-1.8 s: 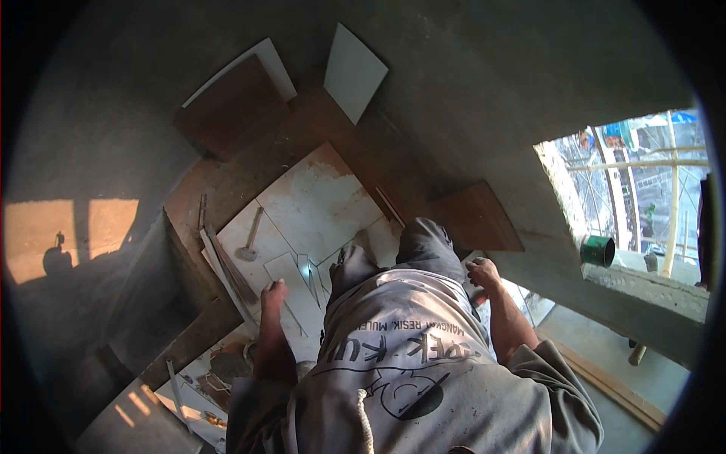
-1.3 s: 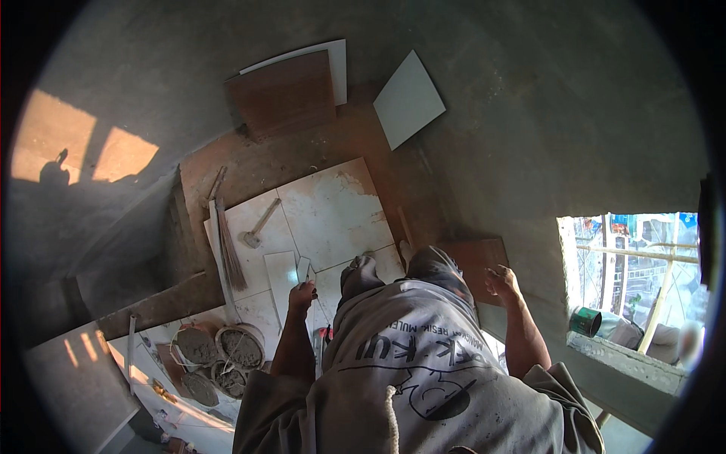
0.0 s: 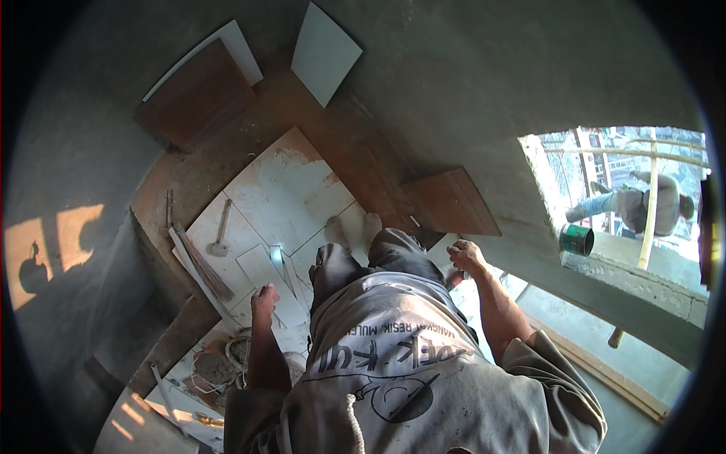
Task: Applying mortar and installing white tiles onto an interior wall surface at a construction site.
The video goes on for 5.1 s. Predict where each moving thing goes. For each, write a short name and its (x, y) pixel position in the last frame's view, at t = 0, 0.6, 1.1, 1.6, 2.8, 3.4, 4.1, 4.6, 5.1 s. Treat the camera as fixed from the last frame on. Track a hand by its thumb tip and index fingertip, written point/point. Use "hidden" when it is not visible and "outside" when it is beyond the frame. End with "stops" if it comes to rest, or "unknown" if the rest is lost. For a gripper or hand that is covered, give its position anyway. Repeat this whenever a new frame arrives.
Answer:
left hand: (270, 285)/(271, 286) (293, 253)/(291, 254) (319, 307)/(316, 308) (363, 336)/(362, 334) (386, 380)/(389, 374) (370, 383)/(373, 378) (393, 369)/(396, 360) (398, 394)/(398, 387) (420, 374)/(423, 367)
right hand: (448, 248)/(451, 253) (468, 282)/(467, 287) (480, 260)/(480, 261) (490, 265)/(492, 267) (407, 298)/(411, 292) (434, 288)/(439, 287) (391, 248)/(396, 243) (359, 330)/(362, 323) (331, 358)/(332, 352)

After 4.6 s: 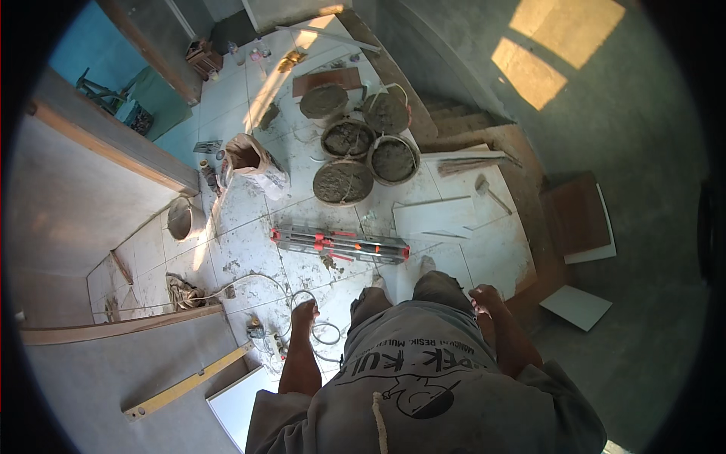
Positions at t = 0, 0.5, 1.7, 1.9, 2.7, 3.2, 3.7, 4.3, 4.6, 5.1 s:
left hand: (313, 301)/(313, 302) (319, 335)/(323, 340) (324, 293)/(326, 302) (333, 277)/(334, 288) (379, 298)/(378, 304) (395, 287)/(391, 294) (396, 289)/(394, 296) (404, 284)/(400, 290) (404, 286)/(400, 289) (401, 292)/(397, 297)
right hand: (472, 293)/(473, 298) (460, 257)/(463, 260) (496, 293)/(496, 297) (498, 297)/(498, 302) (517, 294)/(519, 297) (522, 300)/(524, 305) (524, 302)/(525, 305) (529, 308)/(530, 312) (527, 307)/(526, 311) (526, 299)/(527, 302)

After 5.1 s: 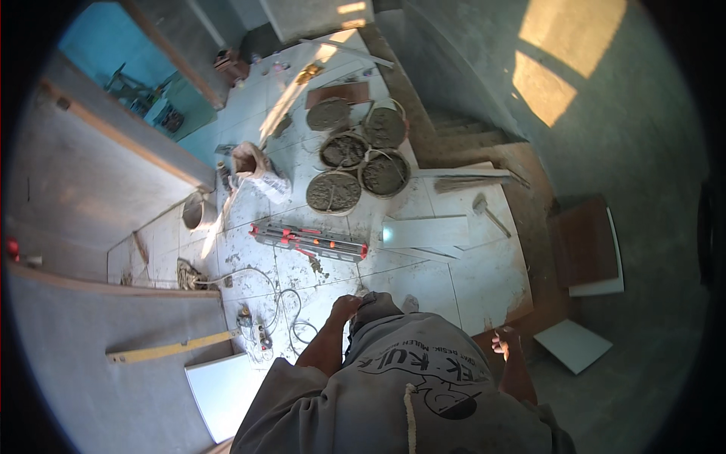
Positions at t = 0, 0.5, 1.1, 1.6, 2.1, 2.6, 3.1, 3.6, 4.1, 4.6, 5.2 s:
left hand: (360, 300)/(359, 304) (365, 300)/(363, 303) (363, 298)/(360, 304) (363, 300)/(364, 302) (363, 296)/(359, 302) (362, 296)/(360, 301) (367, 297)/(364, 300) (354, 317)/(352, 324) (333, 325)/(331, 328) (240, 323)/(248, 327) (244, 334)/(248, 337)
right hand: (496, 330)/(497, 334) (503, 329)/(503, 333) (496, 326)/(498, 333) (495, 327)/(498, 333) (494, 326)/(494, 332) (494, 328)/(496, 333) (499, 329)/(498, 332) (495, 304)/(497, 309) (472, 301)/(475, 306) (341, 237)/(348, 241) (282, 215)/(287, 215)

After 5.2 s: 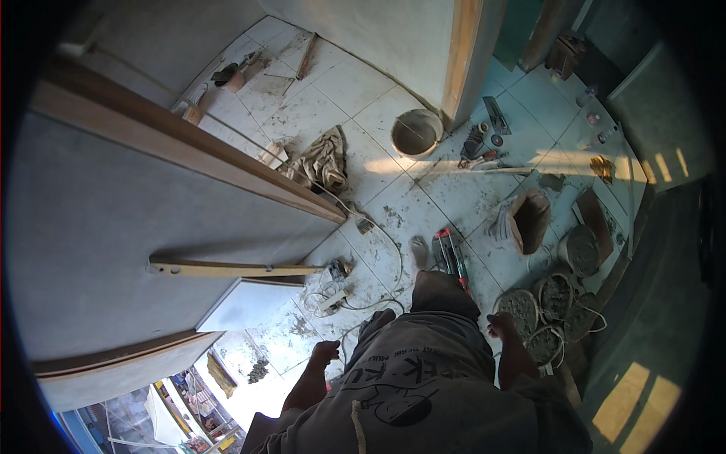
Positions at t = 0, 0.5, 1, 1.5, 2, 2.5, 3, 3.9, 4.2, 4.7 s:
left hand: (339, 344)/(339, 347) (357, 201)/(356, 203) (305, 96)/(307, 100) (274, 165)/(278, 174) (238, 80)/(244, 85) (212, 109)/(216, 113) (200, 88)/(204, 93) (206, 79)/(207, 82) stops
right hand: (487, 317)/(489, 322) (466, 148)/(467, 157) (424, 117)/(427, 121) (383, 80)/(386, 83) (296, 23)/(300, 25) (285, 42)/(289, 41) (243, 42)/(247, 44) (236, 52)/(238, 53) (246, 68)/(251, 69) (247, 63)/(249, 65)

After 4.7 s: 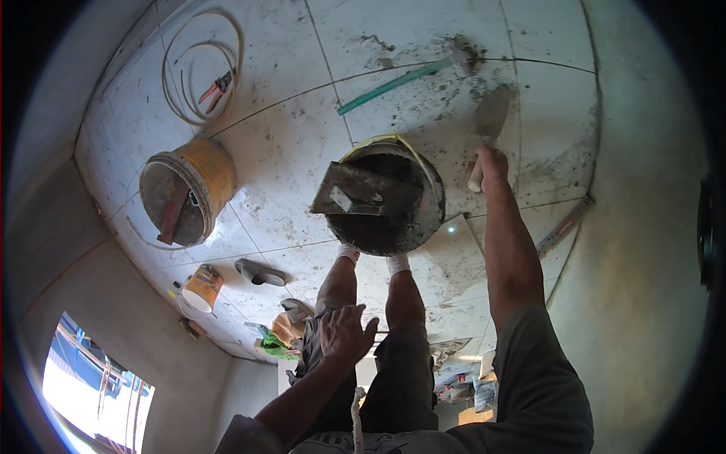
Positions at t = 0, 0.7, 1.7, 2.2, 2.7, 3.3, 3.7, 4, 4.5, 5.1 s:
pointed mortar trowel: (488, 127) (492, 181) (350, 232) (465, 356) (477, 399) (443, 385) (435, 378) (436, 377) (437, 377) (447, 385)
dark mortar bucket with flat trowel: (383, 197) (383, 197) (395, 203) (427, 298) (436, 338) (428, 341) (424, 333) (424, 332) (424, 331) (430, 339)
silver and red spirit level: (563, 228) (563, 228) (563, 228) (563, 228) (563, 228) (563, 228) (563, 228) (563, 228) (538, 236) (548, 317)
left hand: (378, 318)/(365, 304) (386, 150)/(385, 155) (339, 297)/(342, 295) (302, 258)/(305, 243) (334, 233)/(333, 225) (502, 371)/(498, 358) (516, 299)/(511, 284) (523, 262)/(513, 252) (523, 257)/(514, 246) (513, 338)/(518, 317)
right hand: (478, 146)/(478, 148) (459, 230)/(465, 227) (379, 277)/(388, 255) (422, 379)/(435, 366) (448, 395)/(447, 389) (431, 379)/(427, 377) (422, 373)/(418, 371) (421, 378)/(417, 376) (421, 380)/(417, 379) (435, 377)/(431, 375)

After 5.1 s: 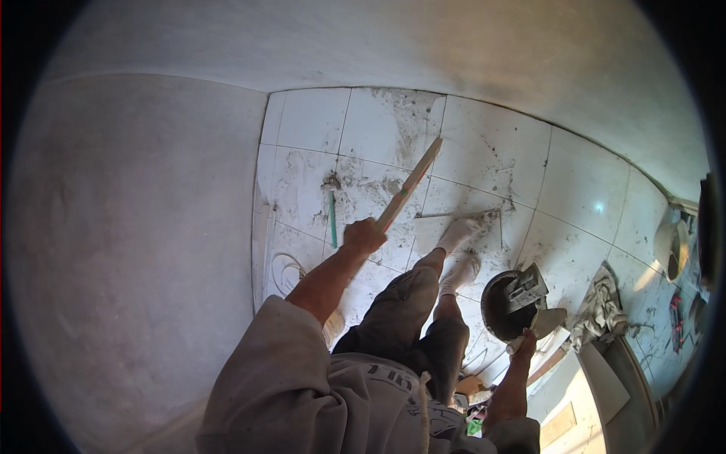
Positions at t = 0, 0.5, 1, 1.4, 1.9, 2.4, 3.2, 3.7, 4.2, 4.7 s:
pointed mortar trowel: (543, 326) (543, 361) (508, 388) (486, 389) (510, 394) (538, 391) (549, 391) (621, 375) hidden hidden
dark mortar bucket with flat trowel: (514, 304) (505, 333) (492, 356) (484, 359) (512, 376) (528, 382) (558, 371) (624, 358) hidden hidden
silver and red spirit level: (399, 200) (365, 249) (410, 228) (499, 222) (567, 200) (657, 252) (653, 288) (685, 270) hidden hidden
left hand: (382, 238)/(372, 229) (352, 282)/(342, 273) (381, 257)/(372, 243) (463, 239)/(459, 214) (560, 186)/(554, 165) (661, 233)/(656, 224) (660, 274)/(661, 258) (690, 257)/(688, 245) unknown
right hand: (525, 329)/(523, 330) (522, 368)/(519, 369) (495, 380)/(492, 378) (475, 380)/(471, 377) (506, 377)/(499, 376) (550, 374)/(544, 370) (557, 374)/(548, 372) (622, 368)/(611, 370) unknown

